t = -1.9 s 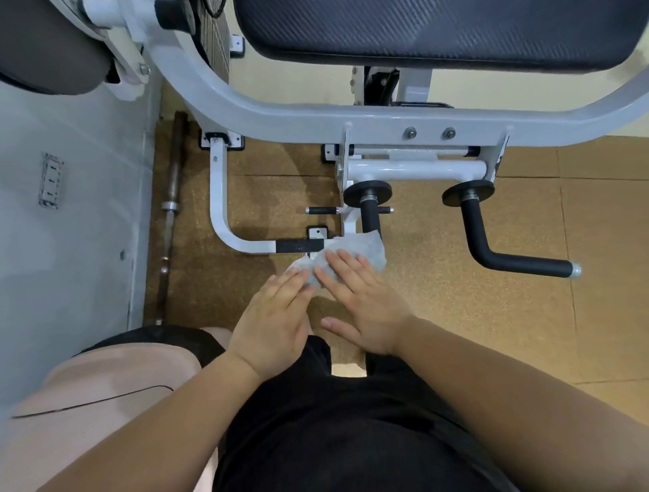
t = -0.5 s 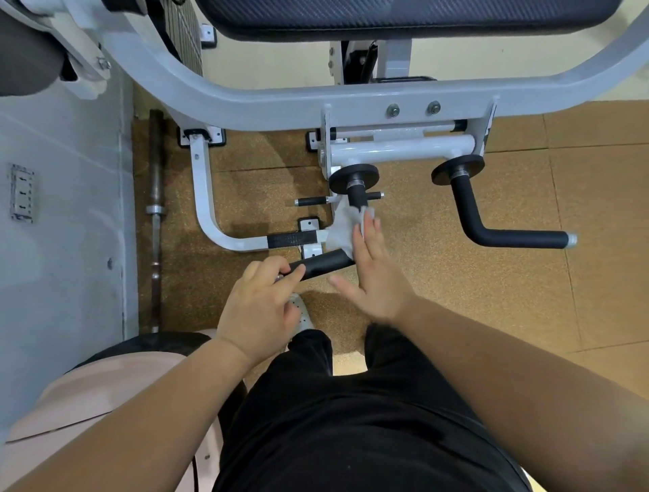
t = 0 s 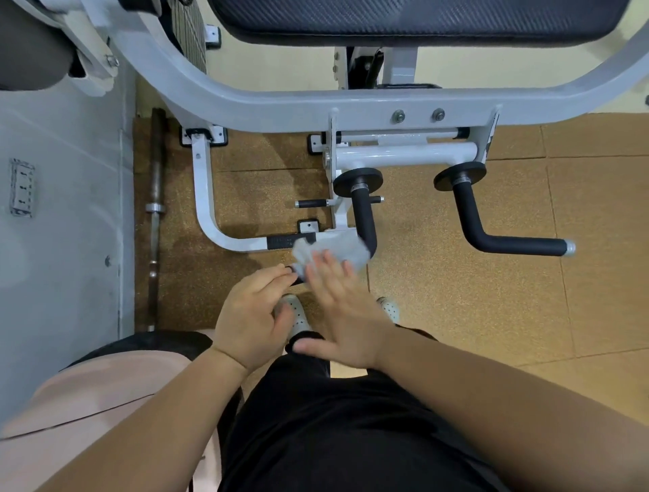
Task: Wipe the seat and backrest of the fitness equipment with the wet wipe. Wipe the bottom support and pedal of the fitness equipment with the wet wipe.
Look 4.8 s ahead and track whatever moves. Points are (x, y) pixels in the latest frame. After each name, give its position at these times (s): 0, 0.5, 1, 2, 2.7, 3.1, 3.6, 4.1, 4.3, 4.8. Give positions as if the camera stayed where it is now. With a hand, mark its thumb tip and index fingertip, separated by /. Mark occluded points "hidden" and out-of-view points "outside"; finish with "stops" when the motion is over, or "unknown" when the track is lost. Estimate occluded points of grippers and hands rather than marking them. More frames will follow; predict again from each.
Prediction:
white wet wipe: (331, 254) (350, 218) (387, 262) (362, 245) (333, 233) (334, 234) (339, 233) (344, 231) (344, 227) (350, 233)
left hand: (285, 300)/(294, 276) (295, 287)/(288, 275) (374, 328)/(359, 310) (355, 239)/(352, 226) (335, 234)/(334, 230) (333, 236)/(338, 229) (327, 228)/(327, 219) (323, 242)/(318, 231) (315, 247)/(309, 238) (309, 256)/(307, 239)
right hand: (295, 341)/(310, 263) (341, 272)/(352, 211) (400, 312)/(389, 250) (364, 259)/(362, 233) (349, 230)/(347, 225) (344, 232)/(351, 217) (354, 226)/(353, 220) (330, 245)/(337, 224) (328, 241)/(338, 218) (329, 246)/(345, 226)

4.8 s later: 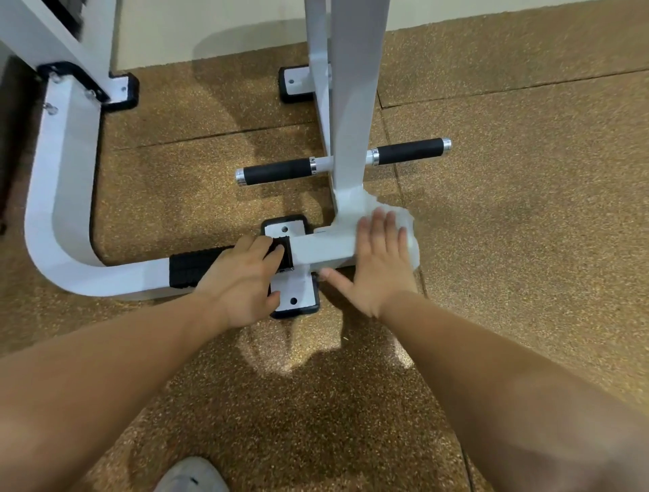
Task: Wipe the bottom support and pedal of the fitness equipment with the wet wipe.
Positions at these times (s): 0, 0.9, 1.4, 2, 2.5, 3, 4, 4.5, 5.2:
white wet wipe: (375, 229) (349, 237) (349, 231) (364, 232) (418, 198) (412, 143) (404, 145) (412, 143) (411, 141)
left hand: (274, 298)/(271, 255) (274, 286)/(277, 248) (292, 284)/(280, 253) (308, 277)/(306, 232) (359, 269)/(374, 209) (364, 273)/(375, 204) (360, 269)/(375, 204) stops
right hand: (323, 266)/(362, 215) (311, 293)/(318, 235) (310, 291)/(316, 231) (330, 281)/(330, 232) (395, 244)/(411, 197) (380, 184)/(393, 139) (369, 202)/(380, 149) (373, 187)/(389, 140) (367, 194)/(384, 142)

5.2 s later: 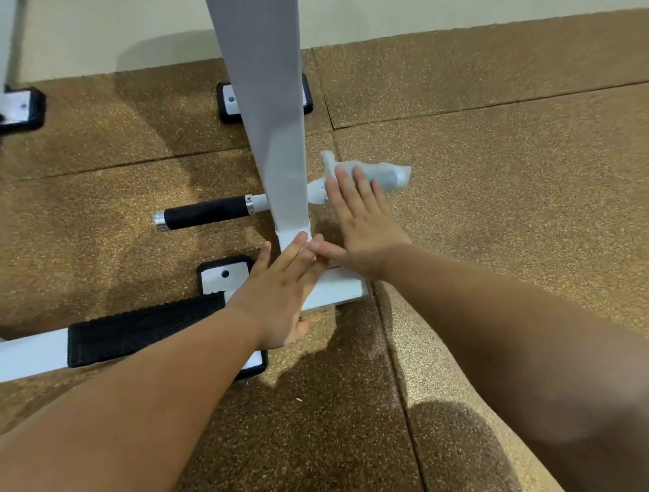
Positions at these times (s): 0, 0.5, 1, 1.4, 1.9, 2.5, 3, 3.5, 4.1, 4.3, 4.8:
white wet wipe: (359, 177) (370, 176) (352, 189) (257, 260) (205, 214) (212, 211) (207, 218) (187, 240) (162, 320) (209, 308) (158, 322)
left hand: (312, 320)/(325, 250) (313, 318)/(324, 247) (315, 323)/(325, 250) (200, 300)/(178, 233) (157, 282)/(163, 217) (162, 296)/(144, 258) (174, 324)/(151, 276) (133, 381)/(135, 298) (102, 436)/(103, 344) (103, 441)/(101, 346) (104, 435)/(101, 345)
right hand: (312, 238)/(331, 176) (333, 226)/(348, 171) (316, 231)/(336, 180) (233, 308)/(254, 245) (153, 249)/(184, 197) (180, 243)/(201, 185) (162, 269)/(173, 204) (212, 269)/(180, 222) (136, 401)/(150, 311) (187, 382)/(213, 301) (127, 415)/(145, 321)

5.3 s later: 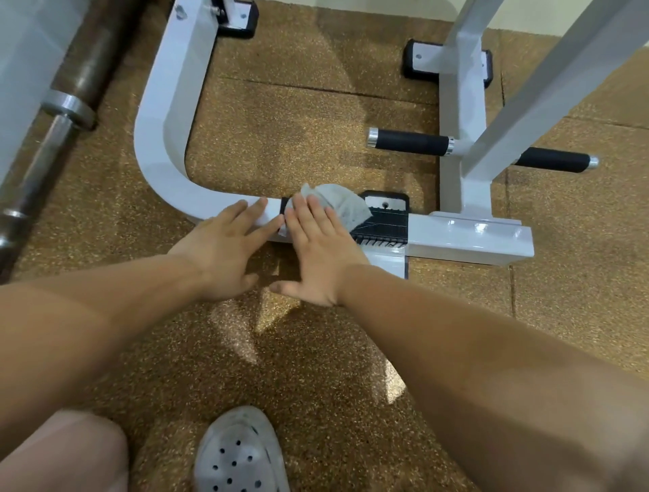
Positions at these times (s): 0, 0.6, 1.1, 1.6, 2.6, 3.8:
white wet wipe: (330, 208) (319, 204) (359, 210) (333, 199) (238, 215) (209, 197)
left hand: (264, 274)/(281, 209) (242, 254)/(256, 203) (243, 247)/(258, 200) (229, 232)/(235, 197) (243, 257)/(238, 193) (257, 254)/(222, 186)
right hand: (271, 281)/(290, 204) (271, 282)/(282, 202) (283, 265)/(335, 201) (280, 277)/(304, 199) (275, 260)/(267, 192) (280, 252)/(291, 178)

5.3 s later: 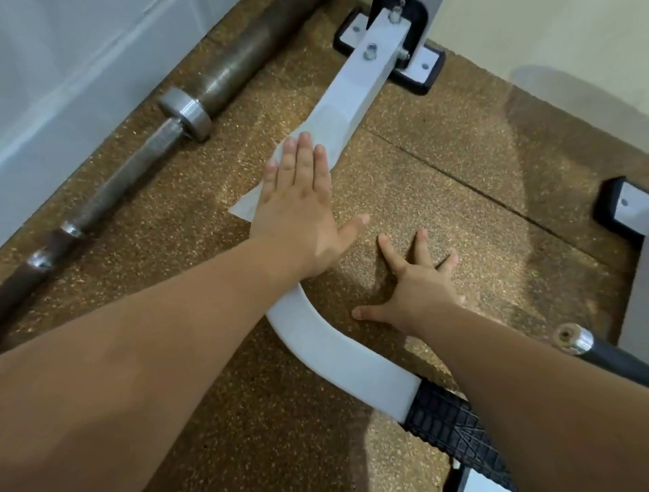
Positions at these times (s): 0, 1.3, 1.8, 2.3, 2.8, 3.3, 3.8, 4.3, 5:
white wet wipe: (294, 167) (368, 73) (366, 61) (374, 44) (396, 30) (385, 45) (336, 112) (277, 204) (240, 474)
left hand: (364, 211)/(314, 141) (399, 157)/(373, 69) (398, 146)/(372, 58) (384, 91)/(355, 34) (417, 103)/(403, 27) (405, 114)/(405, 45) (367, 186)/(351, 115) (343, 266)/(299, 201) outside/(271, 487)
right hand: (350, 316)/(379, 234) (371, 243)/(395, 166) (373, 242)/(395, 164) (373, 240)/(396, 164) (373, 240)/(399, 162) (374, 240)/(398, 161) (375, 240)/(396, 162) (359, 243)/(384, 199) (316, 463)/(278, 444)

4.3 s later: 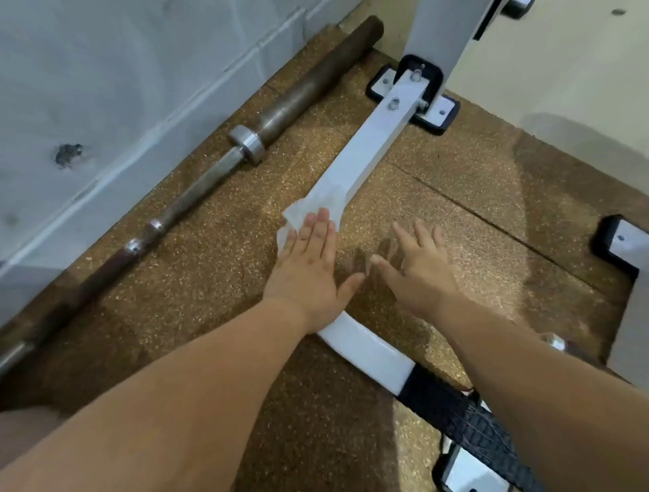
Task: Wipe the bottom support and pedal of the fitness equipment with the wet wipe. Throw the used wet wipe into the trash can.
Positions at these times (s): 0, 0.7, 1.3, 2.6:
white wet wipe: (312, 218) (274, 402) hidden hidden
left hand: (359, 269)/(328, 217) outside/(294, 419) unknown
right hand: (373, 253)/(397, 220) (328, 402)/(303, 383) unknown

